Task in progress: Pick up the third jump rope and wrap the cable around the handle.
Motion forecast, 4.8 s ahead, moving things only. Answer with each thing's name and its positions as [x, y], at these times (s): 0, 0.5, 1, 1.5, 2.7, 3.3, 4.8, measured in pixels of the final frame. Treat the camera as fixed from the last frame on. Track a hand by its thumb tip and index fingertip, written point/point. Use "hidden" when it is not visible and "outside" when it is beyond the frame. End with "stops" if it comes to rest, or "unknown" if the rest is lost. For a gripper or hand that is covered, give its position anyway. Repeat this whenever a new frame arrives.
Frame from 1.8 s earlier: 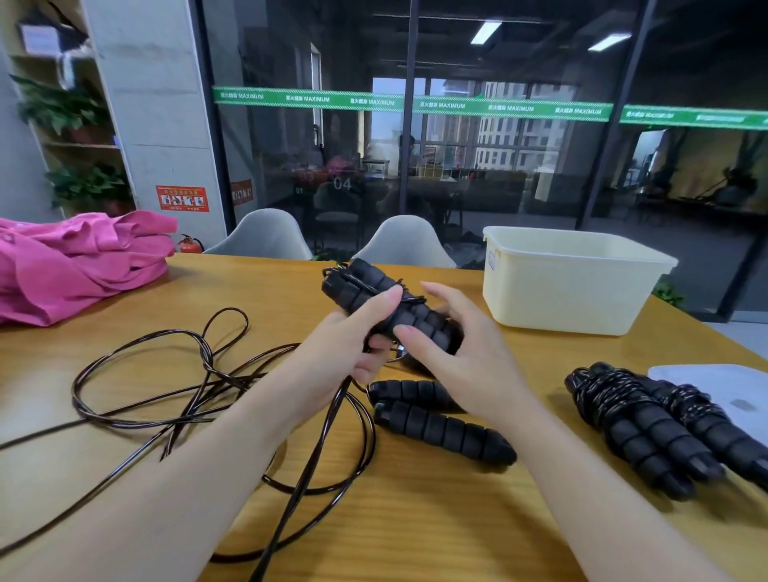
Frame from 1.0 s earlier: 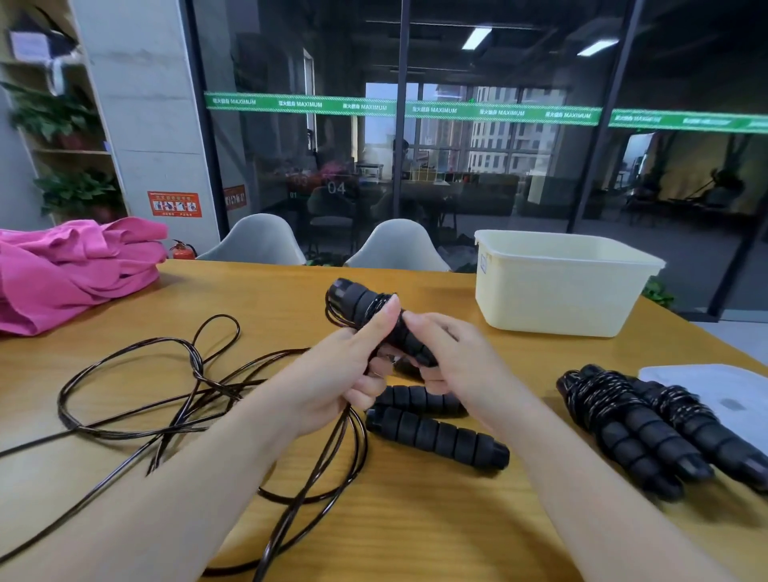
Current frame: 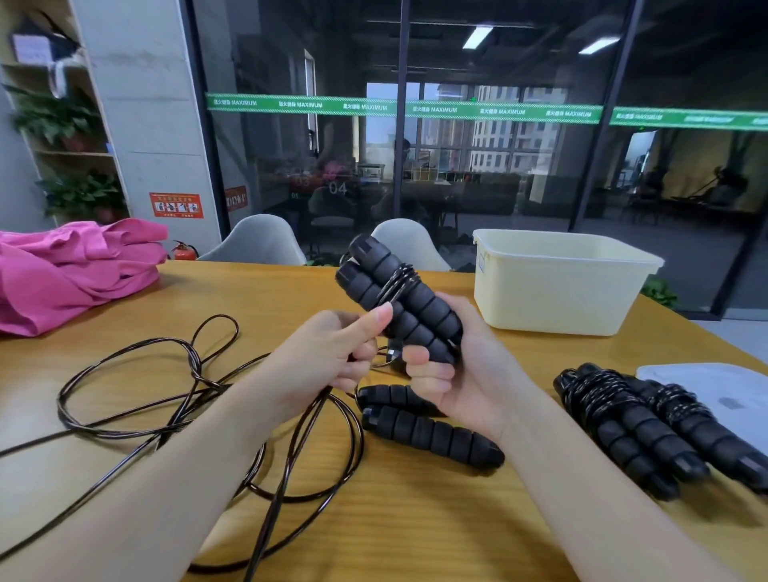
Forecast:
black jump rope with foam handles: [402, 294] [375, 310] [389, 295] [383, 303] [377, 315] [384, 299] [389, 307]
left hand: [392, 308]/[401, 338] [379, 289]/[401, 329] [377, 293]/[379, 322] [392, 300]/[402, 339] [390, 297]/[403, 344] [386, 310]/[387, 333] [378, 290]/[384, 319]
right hand: [426, 297]/[394, 327] [381, 341]/[404, 291] [430, 288]/[370, 317] [391, 339]/[405, 290] [386, 329]/[397, 299] [412, 300]/[378, 317] [388, 335]/[402, 292]

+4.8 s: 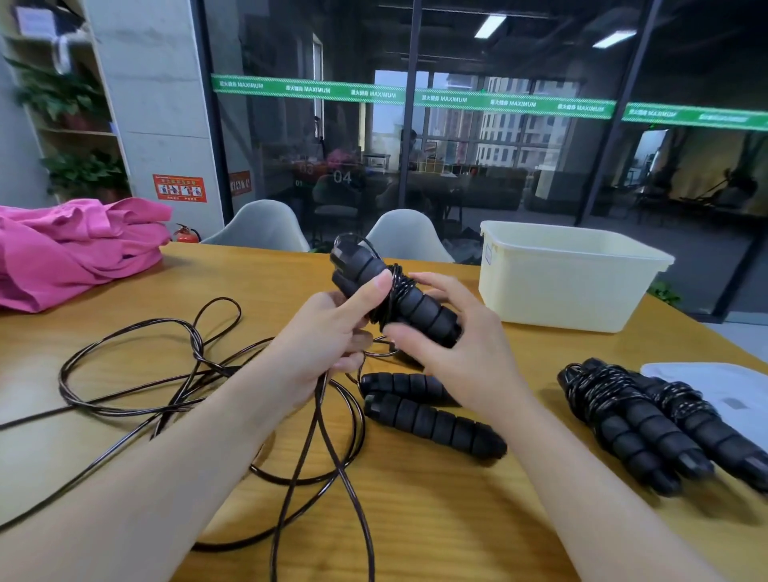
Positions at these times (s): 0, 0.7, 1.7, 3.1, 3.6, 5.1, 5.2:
black jump rope with foam handles: [396, 294] [405, 297] [396, 305] [410, 322] [406, 290] [430, 305] [428, 308]
left hand: [386, 276]/[390, 306] [388, 293]/[386, 322] [381, 282]/[381, 314] [405, 294]/[398, 328] [375, 278]/[380, 309] [398, 311]/[407, 312] [397, 309]/[399, 306]
right hand: [394, 322]/[410, 279] [400, 328]/[421, 276] [388, 339]/[409, 275] [381, 369]/[394, 297] [383, 339]/[389, 304] [413, 329]/[443, 261] [408, 332]/[439, 265]

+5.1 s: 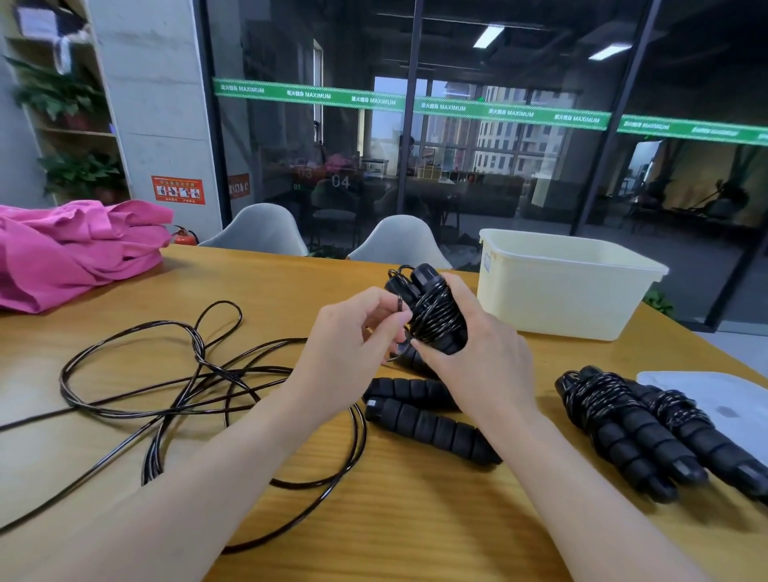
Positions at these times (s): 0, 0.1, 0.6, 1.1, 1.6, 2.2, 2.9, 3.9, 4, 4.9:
black jump rope with foam handles: [432, 312] [430, 314] [422, 320] [417, 347] [418, 332] [416, 283] [438, 278] [447, 283] [448, 283] [428, 293]
left hand: [401, 318]/[409, 318] [400, 315]/[402, 312] [396, 315]/[388, 313] [403, 343]/[385, 331] [402, 325]/[370, 330] [383, 290]/[369, 322] [402, 309]/[402, 324] [398, 313]/[406, 323] [390, 311]/[406, 322] [391, 336]/[401, 338]
right hand: [415, 335]/[445, 269] [410, 338]/[441, 272] [400, 346]/[424, 270] [398, 396]/[399, 303] [411, 353]/[427, 284] [389, 315]/[392, 306] [423, 303]/[416, 292] [422, 310]/[430, 297] [426, 310]/[435, 296] [411, 325]/[420, 295]

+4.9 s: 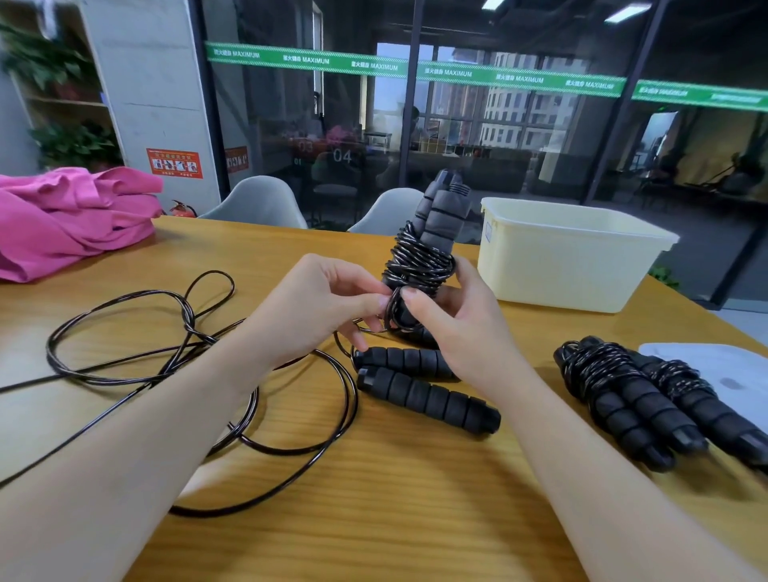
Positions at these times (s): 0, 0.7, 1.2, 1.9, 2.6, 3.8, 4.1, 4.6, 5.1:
black jump rope with foam handles: [422, 258] [422, 267] [422, 275] [421, 279] [430, 269] [421, 281] [417, 282] [431, 271] [437, 279]
left hand: [384, 303]/[393, 306] [391, 323]/[391, 326] [401, 320]/[400, 323] [400, 325]/[388, 321] [401, 307]/[405, 310] [401, 315]/[396, 326] [396, 306]/[391, 321] [411, 297]/[416, 310] [403, 315]/[428, 282]
right hand: [404, 291]/[415, 260] [395, 307]/[411, 277] [400, 309]/[413, 283] [398, 329]/[404, 298] [408, 305]/[417, 276] [404, 309]/[392, 306] [406, 310]/[394, 307] [435, 269]/[407, 276] [442, 254]/[405, 282]

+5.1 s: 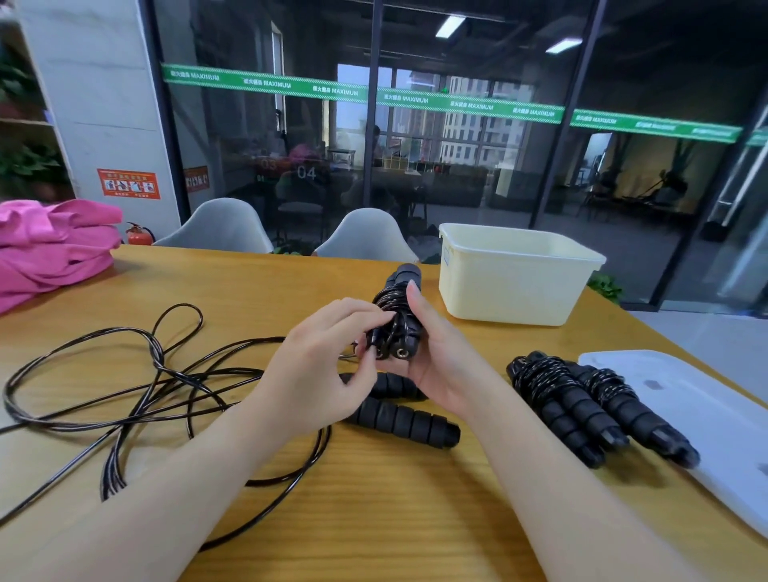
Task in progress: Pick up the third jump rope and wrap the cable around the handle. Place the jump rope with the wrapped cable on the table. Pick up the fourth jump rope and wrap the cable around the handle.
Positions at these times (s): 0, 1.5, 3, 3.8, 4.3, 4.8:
black jump rope with foam handles: [398, 310] [601, 469] [517, 382] [496, 392] [489, 409] [489, 409]
black jump rope with foam handles: [394, 408] [394, 408] [394, 408] [394, 408] [391, 408] [374, 410]
left hand: [369, 344]/[390, 313] [542, 371]/[557, 396] [470, 358]/[488, 374] [421, 343]/[439, 354] [360, 439]/[358, 388] [353, 436]/[358, 408]
right hand: [402, 287]/[370, 312] [545, 388]/[557, 354] [521, 409]/[536, 364] [485, 406]/[498, 364] [399, 448]/[402, 376] [380, 444]/[385, 408]

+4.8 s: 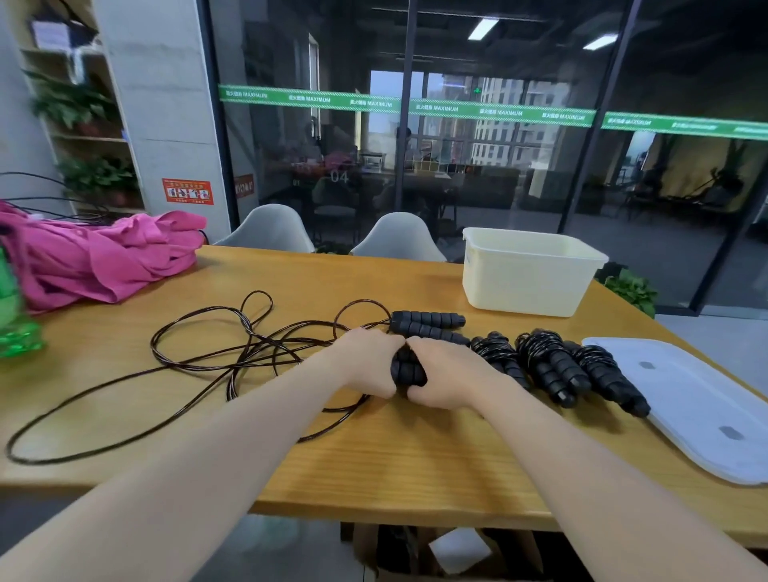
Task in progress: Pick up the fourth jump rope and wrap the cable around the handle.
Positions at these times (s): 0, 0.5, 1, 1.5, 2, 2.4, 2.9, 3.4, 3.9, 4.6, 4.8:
black jump rope with foam handles: [407, 366] [436, 245] [437, 185] [393, 234] [475, 183] [498, 186] [401, 236] [374, 246] [375, 277] [372, 316] [368, 320]
left hand: [391, 385]/[395, 365] [347, 242]/[335, 261] [341, 137]/[331, 171] [318, 296]/[330, 274] [272, 325]/[247, 364] [234, 149]/[233, 195] [253, 303]/[237, 317] [317, 186]/[335, 211] [311, 217]/[314, 246] [325, 267]/[318, 292] [319, 272]/[329, 291]
right hand: [411, 391]/[415, 367] [440, 275]/[447, 261] [408, 219]/[418, 234] [353, 236]/[343, 243] [429, 183]/[439, 188] [449, 186]/[459, 192] [376, 264]/[376, 260] [355, 277]/[357, 277] [368, 308]/[366, 303] [384, 340]/[358, 340] [379, 344]/[352, 338]

